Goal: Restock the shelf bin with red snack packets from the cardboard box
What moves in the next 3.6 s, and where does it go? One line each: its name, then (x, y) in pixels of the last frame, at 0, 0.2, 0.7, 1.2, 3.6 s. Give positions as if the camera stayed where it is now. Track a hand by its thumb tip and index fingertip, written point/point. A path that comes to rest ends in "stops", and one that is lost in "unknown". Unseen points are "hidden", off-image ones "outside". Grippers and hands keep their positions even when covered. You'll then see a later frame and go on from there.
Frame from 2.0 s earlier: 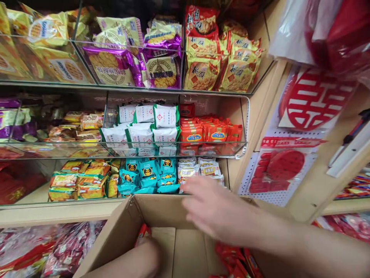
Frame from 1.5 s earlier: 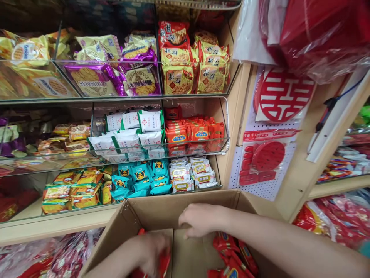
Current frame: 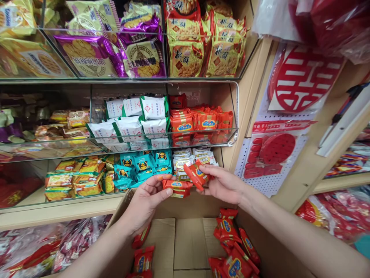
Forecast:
red snack packet: (197, 175) (191, 187) (184, 200) (187, 189) hidden
red snack packet: (177, 188) (175, 192) (165, 195) stops
left hand: (173, 189)/(171, 177) (171, 192)/(171, 180) (165, 182)/(172, 174) (163, 177)/(169, 175) (161, 175)/(164, 175)
right hand: (199, 168)/(195, 167) (191, 176)/(185, 178) (186, 190)/(185, 183) (189, 185)/(187, 175) unknown

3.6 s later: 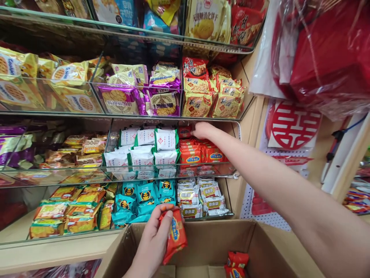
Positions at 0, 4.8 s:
red snack packet: (175, 234) (188, 132)

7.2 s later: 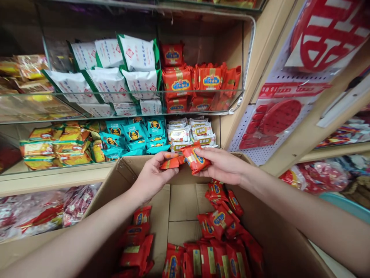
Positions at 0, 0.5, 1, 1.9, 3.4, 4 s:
red snack packet: (195, 158) (194, 158) (197, 158) (196, 162) (187, 165) (189, 174)
red snack packet: (172, 162) (184, 172) (186, 171) (186, 176) (175, 161) (177, 163)
left hand: (183, 168)/(180, 157) (188, 173)/(182, 149) (192, 181)/(185, 154) (191, 179)/(181, 161) (182, 164)/(176, 149) (187, 167)/(185, 154)
right hand: (194, 151)/(189, 153) (196, 151)/(191, 153) (196, 151)/(191, 154) (194, 155)/(189, 158) (182, 187)/(185, 153) (186, 190)/(182, 166)

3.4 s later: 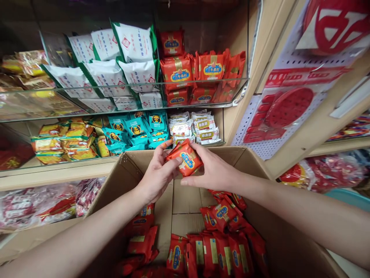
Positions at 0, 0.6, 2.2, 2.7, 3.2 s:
red snack packet: (187, 159) (189, 168) (189, 137) (200, 36) (170, 43)
red snack packet: (175, 154) (177, 157) (177, 156) (184, 166) (186, 173)
left hand: (182, 157)/(176, 142) (187, 161)/(185, 148) (183, 156)/(177, 141) (190, 164)/(185, 151) (193, 175)/(190, 160)
right hand: (182, 180)/(186, 146) (186, 183)/(182, 159) (195, 147)/(191, 124) (201, 44)/(208, 26) (174, 51)/(177, 43)

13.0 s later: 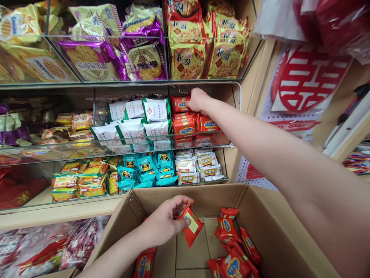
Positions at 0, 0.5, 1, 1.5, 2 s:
red snack packet: (190, 224) (189, 219) (178, 185) (184, 181) (178, 190)
left hand: (192, 222)/(195, 206) (191, 217)/(193, 199) (176, 187)/(169, 175) (175, 184)/(172, 172) (177, 196)/(169, 176)

